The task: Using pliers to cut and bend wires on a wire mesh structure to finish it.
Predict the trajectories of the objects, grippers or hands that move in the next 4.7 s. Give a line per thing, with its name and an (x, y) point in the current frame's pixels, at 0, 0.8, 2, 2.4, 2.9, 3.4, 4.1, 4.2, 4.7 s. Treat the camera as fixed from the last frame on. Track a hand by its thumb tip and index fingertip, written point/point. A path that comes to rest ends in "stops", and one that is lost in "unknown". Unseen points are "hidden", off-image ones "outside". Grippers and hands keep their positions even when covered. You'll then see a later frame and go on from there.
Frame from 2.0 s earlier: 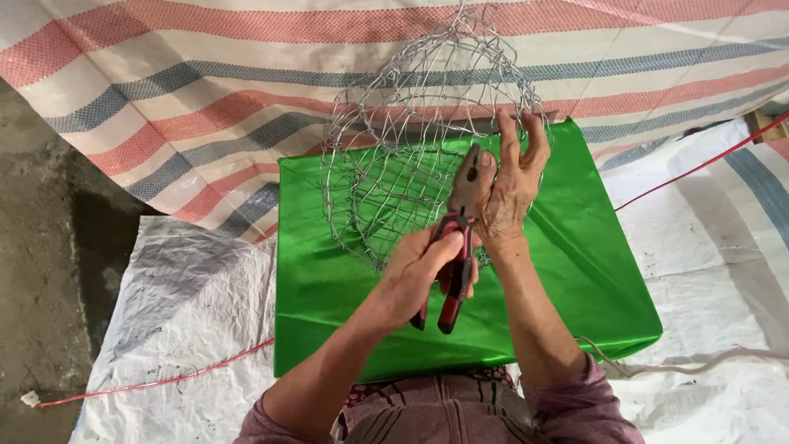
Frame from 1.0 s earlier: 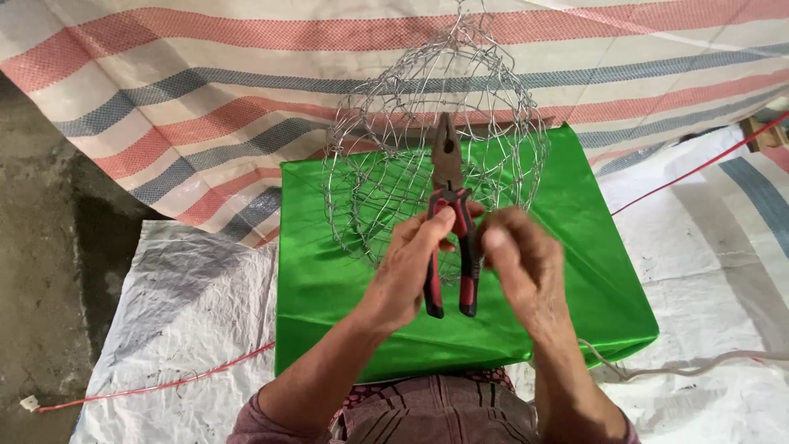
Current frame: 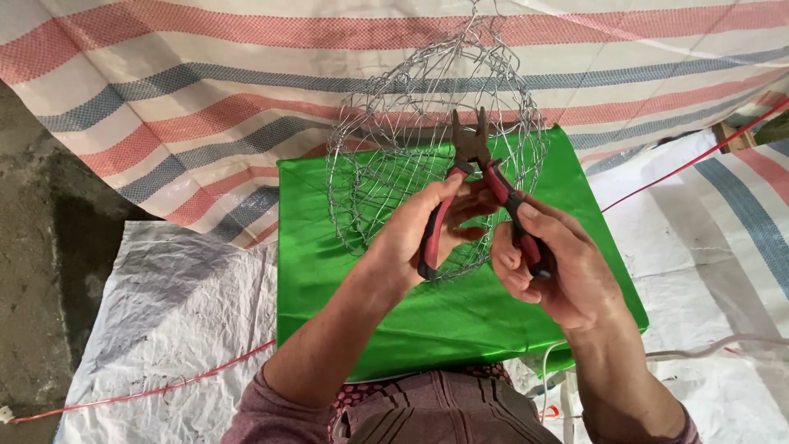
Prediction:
red and black pliers: (477, 179) (435, 250) (382, 250) (332, 232) (310, 213) (369, 196) (376, 185) (370, 183) (377, 172)
wire mesh basket: (438, 154) (438, 154) (438, 154) (438, 154) (438, 154) (455, 151) (436, 143) (430, 144) (428, 139)
left hand: (456, 174)/(492, 178) (425, 260)/(461, 263) (370, 275)/(383, 268) (321, 265)/(338, 245) (300, 238)/(313, 238) (355, 200)/(363, 212) (363, 177)/(382, 197) (357, 175)/(378, 196) (367, 168)/(386, 189)
right hand: (527, 211)/(493, 188) (458, 304)/(441, 300) (382, 306)/(368, 283) (421, 271)/(409, 263) (504, 193)/(516, 169) (505, 170)/(516, 148) (408, 220)/(388, 224) (406, 215)/(387, 220) (407, 204)/(390, 214)

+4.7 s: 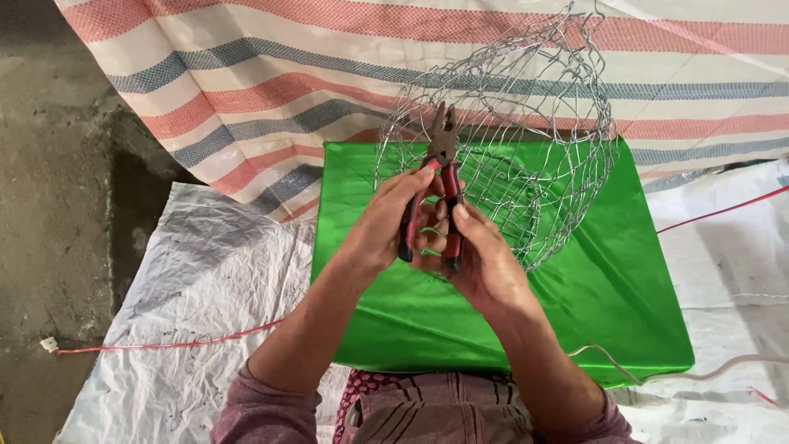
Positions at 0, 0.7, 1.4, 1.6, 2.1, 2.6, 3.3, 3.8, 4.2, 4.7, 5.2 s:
red and black pliers: (439, 173) (439, 170) (442, 173) (449, 177) (447, 174) (448, 172) (437, 189) (522, 187) (523, 171) (517, 170) (510, 171)
left hand: (431, 167)/(444, 190) (406, 154)/(423, 180) (429, 150)/(418, 125) (427, 149)/(416, 120) (424, 132)/(421, 151) (423, 132)/(421, 155) (428, 127)/(424, 147) (460, 127)/(453, 119) (470, 134)/(460, 130) (471, 130)/(459, 132) (467, 124)/(456, 127)
right hand: (464, 209)/(443, 216) (445, 209)/(428, 198) (457, 205)/(430, 178) (464, 212)/(435, 185) (445, 200)/(433, 191) (463, 194)/(439, 181) (449, 214)/(428, 206) (554, 222)/(524, 197) (553, 196)/(518, 180) (546, 192)/(512, 173) (543, 189)/(506, 179)

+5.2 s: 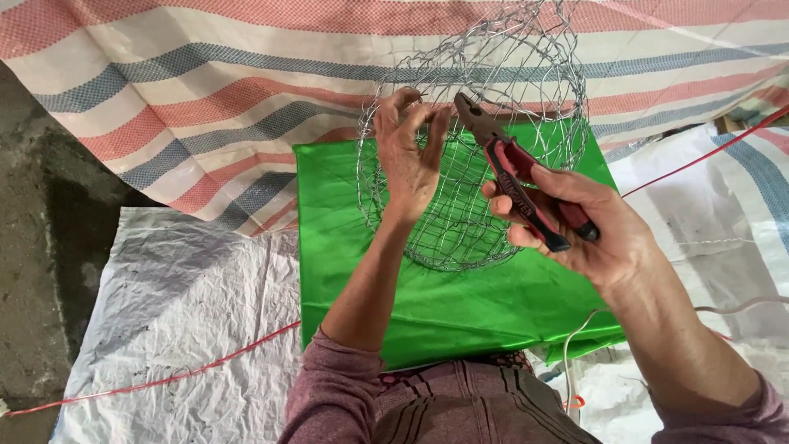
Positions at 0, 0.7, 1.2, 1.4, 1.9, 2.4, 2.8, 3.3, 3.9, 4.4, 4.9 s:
red and black pliers: (505, 155) (508, 152) (520, 183) (516, 179) (505, 181) (536, 212) (640, 158) (611, 156) (642, 73) (652, 66) (543, 200)
wire mesh basket: (473, 133) (474, 135) (481, 137) (481, 136) (482, 141) (482, 142) (475, 141) (479, 146) (472, 138) (458, 140) (459, 148)
left hand: (451, 113)/(439, 117) (451, 118)/(438, 119) (453, 125)/(450, 120) (455, 126)/(450, 123) (452, 126)/(448, 125) (374, 144)/(379, 133) (392, 104)/(388, 89) (393, 91)/(393, 94) (394, 123)/(386, 117) (405, 151)/(391, 167) (404, 155)/(391, 165)
right hand: (542, 170)/(501, 164) (538, 184)/(509, 161) (555, 208)/(517, 191) (549, 204)/(510, 186) (532, 211)/(501, 181) (527, 237)/(527, 218) (595, 190)/(626, 164) (582, 179)/(602, 157) (619, 98)/(649, 71) (628, 105)/(654, 90) (576, 235)/(534, 202)

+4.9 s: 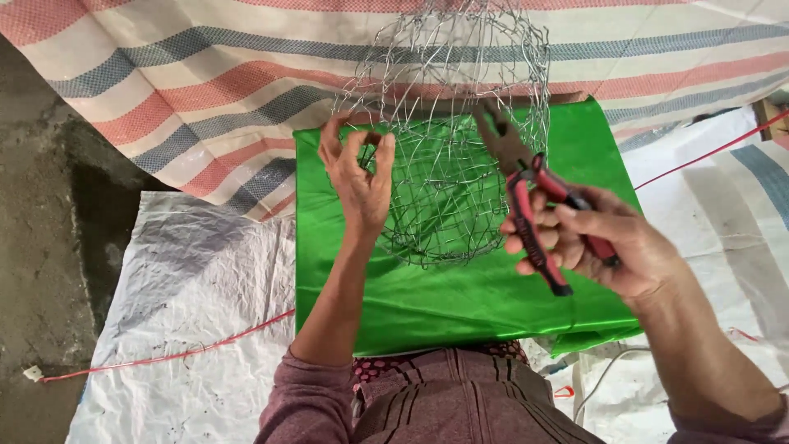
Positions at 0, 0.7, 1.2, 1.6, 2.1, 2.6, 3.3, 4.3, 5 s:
red and black pliers: (529, 183) (474, 182) (465, 175) (460, 176) (457, 180) (458, 188) (458, 206) (492, 195) (490, 191)
left hand: (393, 138)/(381, 148) (437, 132)/(433, 135) (427, 131)/(426, 140) (424, 131)/(426, 138) (426, 133)/(426, 139) (420, 140)/(426, 131) (415, 140)/(428, 123) (441, 139)/(447, 132) (443, 138)/(447, 136)
right hand: (559, 218)/(522, 185) (510, 211)/(478, 191) (491, 201)/(466, 194) (477, 201)/(462, 196) (474, 205)/(457, 202) (477, 207)/(457, 202) (476, 230)/(460, 229) (521, 218)/(496, 219) (508, 212)/(493, 205)

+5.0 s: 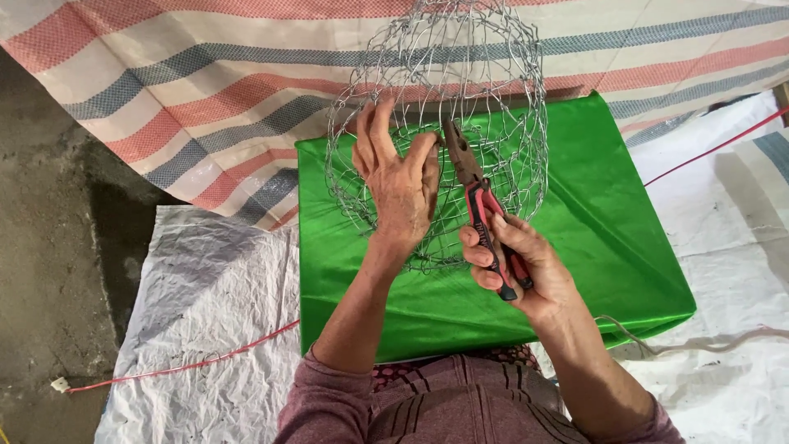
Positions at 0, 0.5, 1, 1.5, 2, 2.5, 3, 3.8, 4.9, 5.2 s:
red and black pliers: (478, 194) (485, 199) (479, 175) (469, 179) (518, 211) (509, 199) (511, 224) (491, 216) (486, 219) (484, 217)
wire mesh basket: (440, 133) (435, 135) (434, 134) (434, 136) (437, 135) (431, 141) (431, 141) (428, 143) stops
left hand: (431, 141)/(435, 140) (427, 138)/(432, 136) (433, 138)/(431, 144) (430, 139)/(431, 143) (428, 161)/(423, 147) (444, 185)/(436, 173) (435, 193)/(431, 184) (436, 194)/(441, 187) (435, 189)/(428, 186) (432, 186)/(428, 187)
right hand: (497, 215)/(482, 208) (512, 223)/(492, 227) (510, 194)/(488, 198) (486, 204)/(477, 206) (546, 235)/(526, 237) (546, 219)/(520, 223) (551, 245)/(531, 249) (518, 235)/(511, 240) (520, 234)/(508, 245) (512, 235)/(503, 242)

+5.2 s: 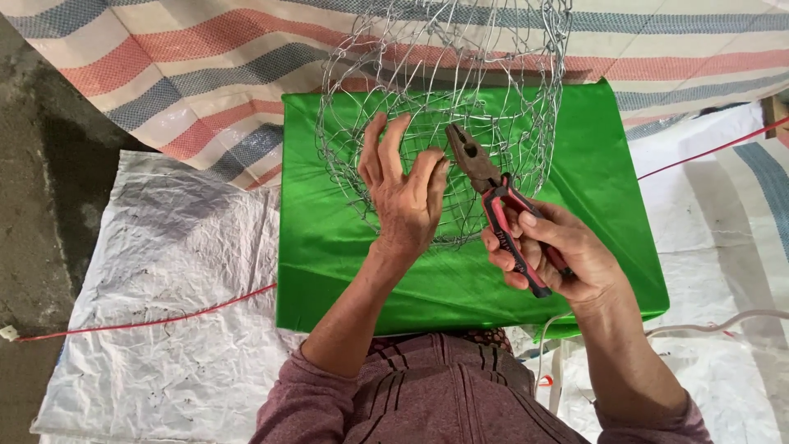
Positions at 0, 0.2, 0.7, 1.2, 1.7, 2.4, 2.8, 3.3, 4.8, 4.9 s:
red and black pliers: (498, 195) (493, 196) (502, 219) (476, 218) (470, 215) (469, 219) (474, 213) (465, 216) (400, 195) (401, 193)
left hand: (446, 156)/(441, 158) (446, 156)/(441, 158) (423, 168)/(422, 160) (421, 159)/(420, 151) (421, 157)/(425, 154) (421, 157)/(424, 153) (421, 156)/(424, 153) (417, 156)/(420, 154) (378, 147)/(382, 154) (378, 147)/(381, 155)
right hand: (527, 216)/(514, 223) (520, 221)/(511, 228) (537, 238)/(515, 248) (510, 239)/(489, 247) (492, 234)/(474, 239) (499, 239)/(477, 247) (512, 230)/(489, 241) (490, 240)/(476, 247) (434, 207)/(412, 214) (434, 206)/(411, 212)

